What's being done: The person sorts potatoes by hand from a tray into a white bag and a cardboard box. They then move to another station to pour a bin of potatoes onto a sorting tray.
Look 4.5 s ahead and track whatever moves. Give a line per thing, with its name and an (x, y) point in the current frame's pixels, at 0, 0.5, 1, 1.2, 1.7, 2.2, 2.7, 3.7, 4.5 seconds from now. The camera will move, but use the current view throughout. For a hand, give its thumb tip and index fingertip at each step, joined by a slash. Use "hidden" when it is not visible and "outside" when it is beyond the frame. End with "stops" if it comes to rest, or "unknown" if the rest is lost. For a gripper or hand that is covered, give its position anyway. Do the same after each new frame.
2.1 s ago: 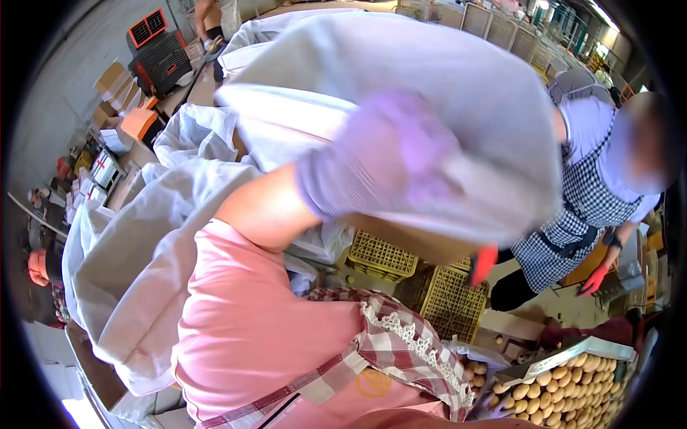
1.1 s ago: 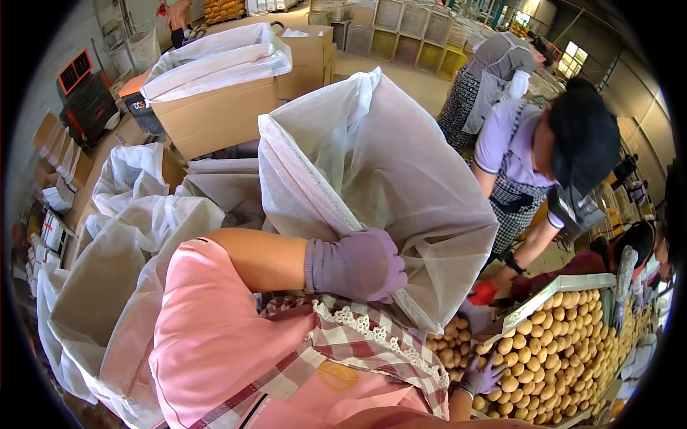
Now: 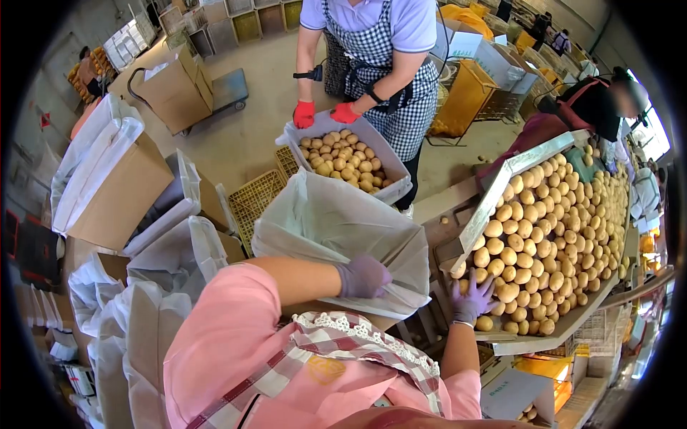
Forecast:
cardboard box with white bag liner: (343, 245) (407, 309) (440, 329) (442, 327) (447, 321) (480, 315) stops
left hand: (384, 294)/(379, 284) (412, 363)/(416, 352) (408, 313)/(408, 294) (405, 294)/(405, 286) (398, 278)/(406, 257) (455, 267)/(447, 289) (456, 274)/(453, 295) (450, 274)/(445, 290) (464, 278)/(456, 289)
right hand: (456, 282)/(472, 271) (454, 280)/(472, 268) (451, 284)/(470, 271) (452, 283)/(470, 271) (506, 298)/(508, 293) (459, 305)/(471, 295) (477, 276)/(487, 264) (498, 261)/(525, 261) (455, 281)/(469, 263)

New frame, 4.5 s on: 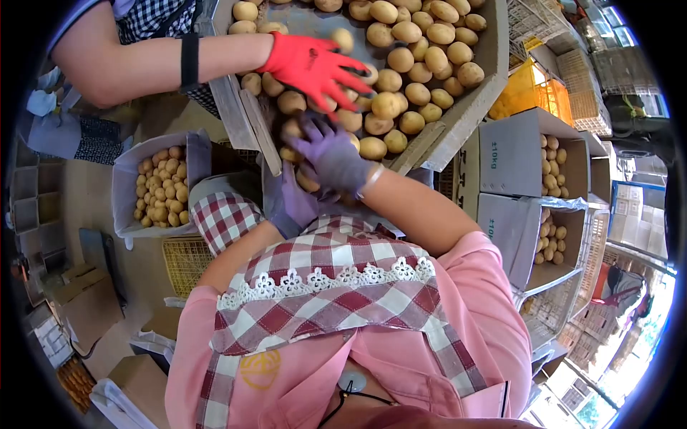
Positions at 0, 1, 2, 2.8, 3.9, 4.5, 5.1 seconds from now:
potato: hidden hidden hidden hidden (343, 87) (527, 151) hidden
left hand: (296, 158)/(319, 158) (287, 156)/(317, 160) (310, 166)/(325, 168) (330, 171)/(331, 164) (285, 156)/(314, 159) (299, 153)/(314, 157) (287, 160)/(313, 166)
right hand: (303, 161)/(289, 134) (364, 152)/(349, 115) (461, 155)/(461, 136) (506, 183)/(508, 161) (346, 102)/(354, 76) (516, 146)/(536, 137) (299, 161)/(294, 144)

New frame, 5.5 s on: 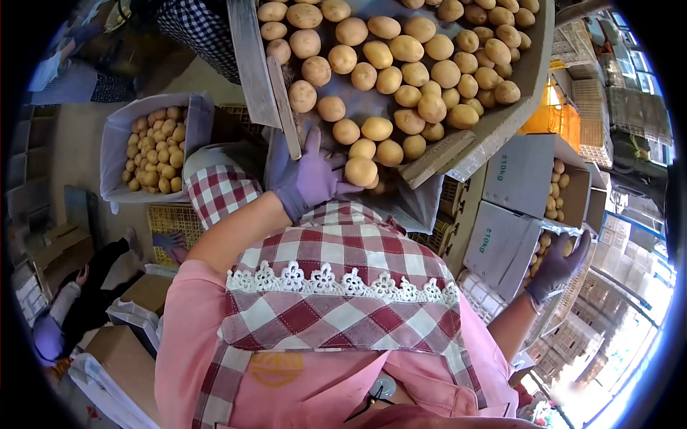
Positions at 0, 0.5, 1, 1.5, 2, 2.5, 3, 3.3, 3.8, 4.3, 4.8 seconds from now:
potato: (332, 108) (337, 131) hidden hidden hidden hidden hidden hidden hidden hidden hidden
potato: hidden hidden hidden hidden hidden hidden hidden hidden hidden (373, 196) (610, 146)
left hand: (313, 133)/(342, 141) (310, 130)/(345, 142) (333, 144)/(343, 145) (314, 127)/(343, 144) (305, 130)/(330, 143) (320, 132)/(338, 140) (326, 127)/(347, 139) (342, 115)/(353, 122) (388, 129)/(381, 122) (372, 162)/(355, 110) (346, 117)/(350, 136)
right hand: (568, 234)/(586, 232) (338, 146)/(343, 116) (539, 224)/(543, 207) (559, 216)/(571, 201) (330, 114)/(325, 91) (558, 219)/(572, 210) (451, 154)/(462, 118) (553, 240)/(563, 231) (390, 172)/(395, 172) (372, 196)/(377, 188) (587, 167)/(612, 179)

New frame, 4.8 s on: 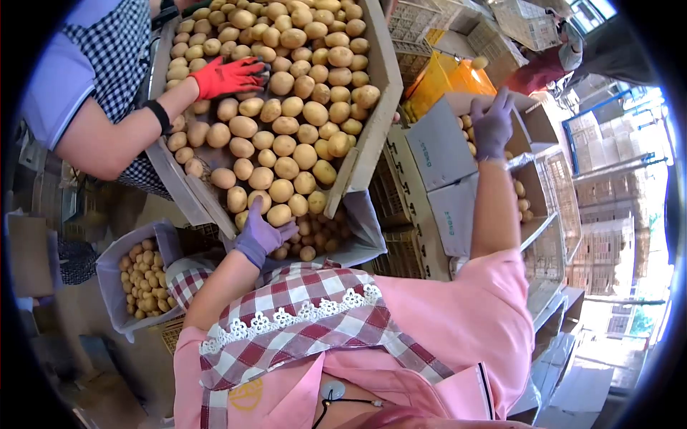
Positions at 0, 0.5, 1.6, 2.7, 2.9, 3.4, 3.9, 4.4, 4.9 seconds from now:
potato: hidden hidden hidden (324, 158) (321, 160) (503, 171) hidden hidden hidden
potato: hidden hidden hidden hidden hidden hidden (309, 106) (403, 136) (496, 181)
left hand: (258, 194)/(274, 207) (247, 228)/(259, 222) (245, 205)/(275, 211) (242, 212)/(272, 215) (238, 218)/(258, 220) (238, 218)/(260, 217) (238, 221)/(256, 219) (239, 218)/(269, 214) (256, 224)/(266, 211)
right hand: (472, 98)/(503, 87) (254, 196)/(247, 169) (497, 226)/(506, 216) (493, 220)/(495, 211) (302, 170)/(299, 153) (496, 175)/(502, 159) (310, 115)/(313, 99) (269, 163)/(265, 156) (489, 178)/(493, 153)

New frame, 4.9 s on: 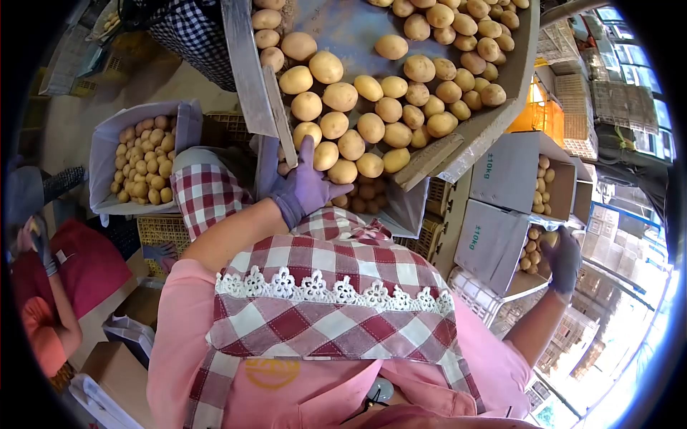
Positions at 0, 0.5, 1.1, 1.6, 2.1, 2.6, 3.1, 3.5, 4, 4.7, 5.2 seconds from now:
potato: hidden hidden hidden hidden hidden hidden (373, 108) (481, 144) hidden hidden hidden
left hand: (322, 154)/(329, 141) (302, 143)/(322, 139) (307, 131)/(336, 135) (313, 140)/(327, 153) (309, 129)/(332, 139) (292, 142)/(312, 144) (325, 161)/(331, 145) (310, 136)/(334, 141) (372, 133)/(371, 117) (493, 113)/(496, 104) (490, 90)/(491, 84)
right hand: (546, 233)/(560, 215) (293, 132)/(308, 90) (564, 409)/(559, 388) (433, 72)/(440, 55) (562, 240)/(577, 236) (300, 137)/(306, 95) (369, 119)/(371, 95) (473, 151)/(488, 123) (557, 257)/(575, 265) outside outside

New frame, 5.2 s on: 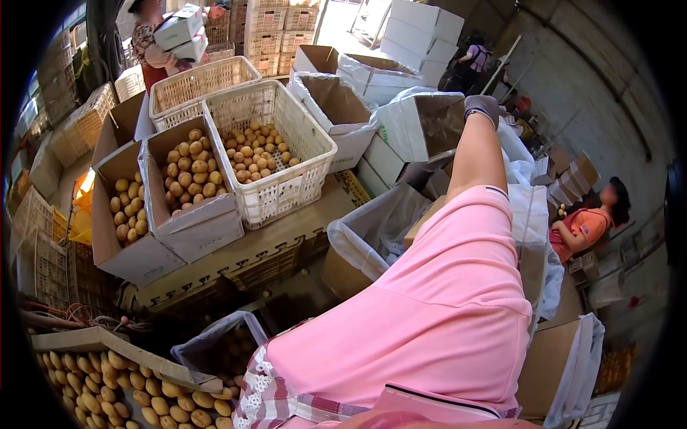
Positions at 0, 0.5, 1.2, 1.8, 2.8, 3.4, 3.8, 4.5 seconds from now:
left hand: (112, 342)/(107, 338) outside outside outside/(235, 424) outside/(237, 420) (254, 427)/(249, 421) outside/(247, 425) outside/(230, 407)
right hand: (476, 101)/(492, 106) (300, 86)/(313, 66) outside (193, 428)/outside (180, 397)/(171, 398) outside outside (192, 418)/(173, 427)

